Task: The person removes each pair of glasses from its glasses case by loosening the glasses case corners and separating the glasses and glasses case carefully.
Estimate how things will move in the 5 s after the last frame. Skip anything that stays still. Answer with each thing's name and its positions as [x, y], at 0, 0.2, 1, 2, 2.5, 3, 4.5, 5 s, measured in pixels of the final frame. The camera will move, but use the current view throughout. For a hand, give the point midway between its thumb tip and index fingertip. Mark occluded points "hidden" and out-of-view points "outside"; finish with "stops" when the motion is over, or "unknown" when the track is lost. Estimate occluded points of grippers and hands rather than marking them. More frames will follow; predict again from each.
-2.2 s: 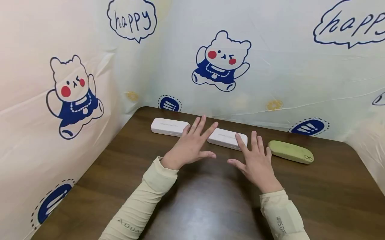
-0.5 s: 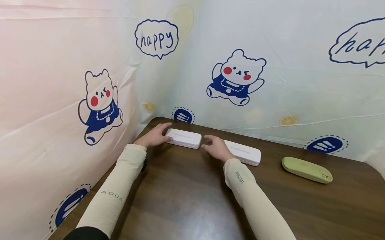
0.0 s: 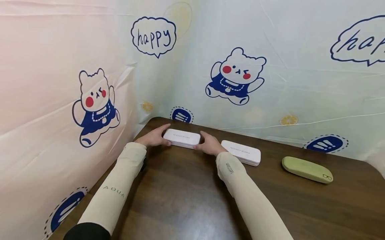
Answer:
white glasses case: [182, 138] [182, 138] [181, 139] [188, 146] [201, 159] [217, 176] [235, 215] [237, 215]
left hand: [164, 134] [165, 134] [166, 136] [171, 144] [182, 155] [194, 171] [205, 211] [204, 209]
right hand: [191, 139] [190, 139] [188, 141] [196, 149] [210, 160] [225, 177] [243, 224] [243, 224]

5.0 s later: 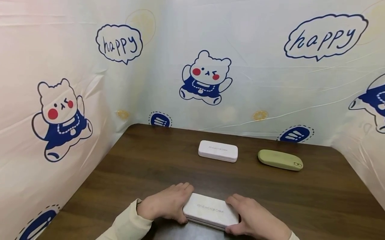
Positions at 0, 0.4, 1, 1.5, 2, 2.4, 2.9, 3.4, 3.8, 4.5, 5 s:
black sunglasses: hidden hidden [212, 212] [215, 214] [217, 214] [218, 214] [215, 214] [195, 211] [165, 192] [144, 167] [138, 169]
left hand: [183, 210] [183, 212] [182, 212] [200, 213] [204, 210] [205, 208] [199, 209] [179, 202] [153, 186] [135, 165] [174, 198]
right hand: [219, 220] [220, 213] [223, 201] [222, 197] stops

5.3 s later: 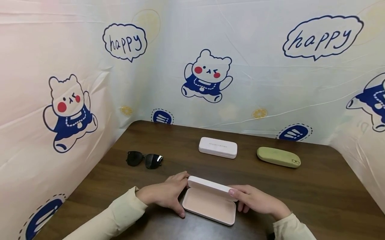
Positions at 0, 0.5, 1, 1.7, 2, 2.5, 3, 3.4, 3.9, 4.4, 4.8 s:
white glasses case: [210, 201] [210, 202] [211, 203] [209, 204] [209, 204] [206, 191] [194, 167] [182, 153] [171, 140] [158, 136] [152, 137]
left hand: [183, 200] [185, 200] [186, 197] [186, 198] [191, 199] [188, 186] [178, 164] [166, 149] [155, 137] [143, 132] [139, 135]
right hand: [221, 191] [219, 192] [217, 198] [207, 214] [207, 212] [207, 198] [198, 171] [184, 154] [172, 140] [159, 136] [153, 138]

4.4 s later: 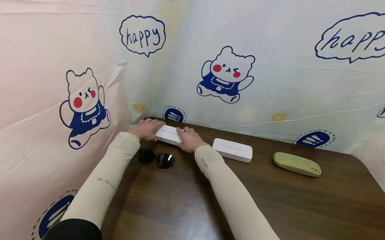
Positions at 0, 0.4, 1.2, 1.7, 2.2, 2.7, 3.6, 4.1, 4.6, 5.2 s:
white glasses case: [232, 150] [232, 150] [232, 150] [232, 150] [234, 150] [234, 156] [234, 196] [232, 220] stops
left hand: [155, 131] [150, 133] [161, 131] [210, 143] [216, 146] [216, 153] [211, 192] [207, 216] [205, 214] [205, 212]
right hand: [171, 135] [165, 137] [180, 136] [223, 144] [239, 151] [239, 157] [240, 198] [240, 226] [238, 230] [238, 224]

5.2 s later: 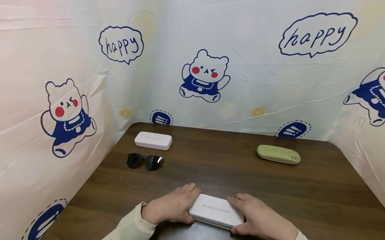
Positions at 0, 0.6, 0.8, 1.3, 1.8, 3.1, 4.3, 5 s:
clear orange-tinted glasses: hidden [214, 216] [214, 216] [214, 216] [209, 211] [216, 199] [222, 154] [208, 162]
left hand: [192, 208] [193, 198] [192, 199] [188, 210] stops
right hand: [223, 215] [226, 208] [228, 206] [223, 199] [210, 211] [219, 206] [219, 159] [206, 164]

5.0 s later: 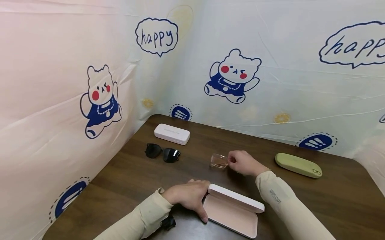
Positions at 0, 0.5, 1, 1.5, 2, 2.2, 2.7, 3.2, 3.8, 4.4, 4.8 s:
white glasses case: [233, 211] [232, 211] [232, 211] [232, 213] [231, 213] [229, 214] [230, 216] [240, 180] [234, 145] [235, 149] [234, 145]
left hand: [203, 208] [203, 208] [204, 207] [204, 209] [204, 209] [204, 211] [211, 211] [219, 177] [218, 145] [218, 148] [218, 144]
right hand: [225, 164] [222, 162] [235, 185] [233, 198] [230, 209] [225, 216] [225, 223] [243, 181] [239, 147] [240, 150] [239, 146]

